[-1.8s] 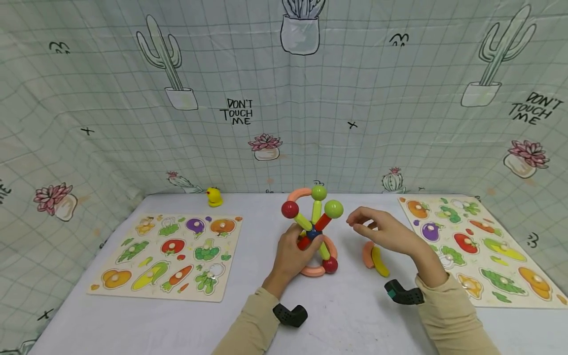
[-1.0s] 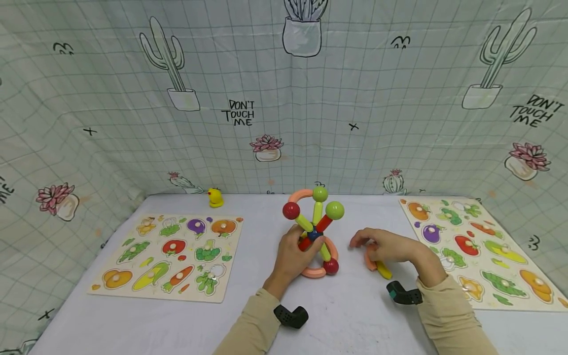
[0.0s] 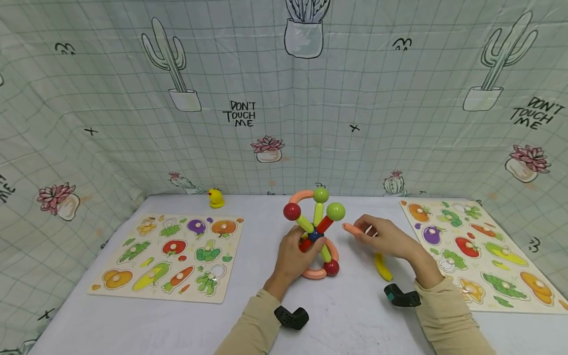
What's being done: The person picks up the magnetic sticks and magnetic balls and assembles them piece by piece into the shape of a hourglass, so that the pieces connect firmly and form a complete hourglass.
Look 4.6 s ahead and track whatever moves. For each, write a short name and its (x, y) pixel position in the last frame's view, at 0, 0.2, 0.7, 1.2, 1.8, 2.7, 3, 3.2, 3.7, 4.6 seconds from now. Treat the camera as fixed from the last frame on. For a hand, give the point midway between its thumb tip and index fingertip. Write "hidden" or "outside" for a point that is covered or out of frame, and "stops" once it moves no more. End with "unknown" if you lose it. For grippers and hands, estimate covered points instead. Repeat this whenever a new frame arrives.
pink curved magnetic stick: (354, 231) (354, 220) (347, 208) (338, 201) (337, 201) (335, 199) (334, 199) (333, 198) (335, 196) (323, 188)
right hand: (355, 233) (354, 222) (346, 210) (341, 205) (346, 206) (341, 200) (340, 201) (340, 205) (346, 207) (364, 253)

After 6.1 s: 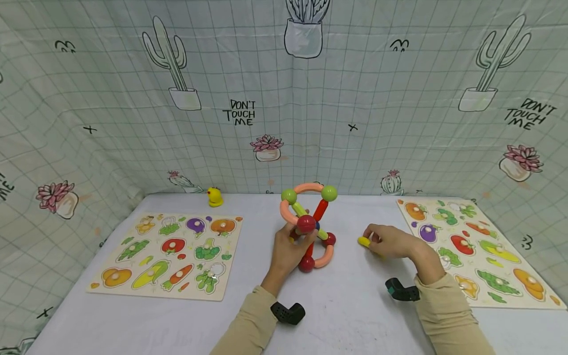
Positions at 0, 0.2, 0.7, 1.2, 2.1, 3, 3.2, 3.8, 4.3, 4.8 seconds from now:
yellow curved magnetic stick: (366, 242) (366, 242) (356, 216) (345, 208) (340, 210) (339, 212) stops
left hand: (315, 224) (316, 226) (316, 227) (309, 220) (318, 221) (319, 222) (319, 222) (315, 221) (290, 210) (296, 206)
right hand: (366, 244) (365, 243) (355, 214) (347, 204) (342, 204) (340, 205) (339, 205) (342, 197) stops

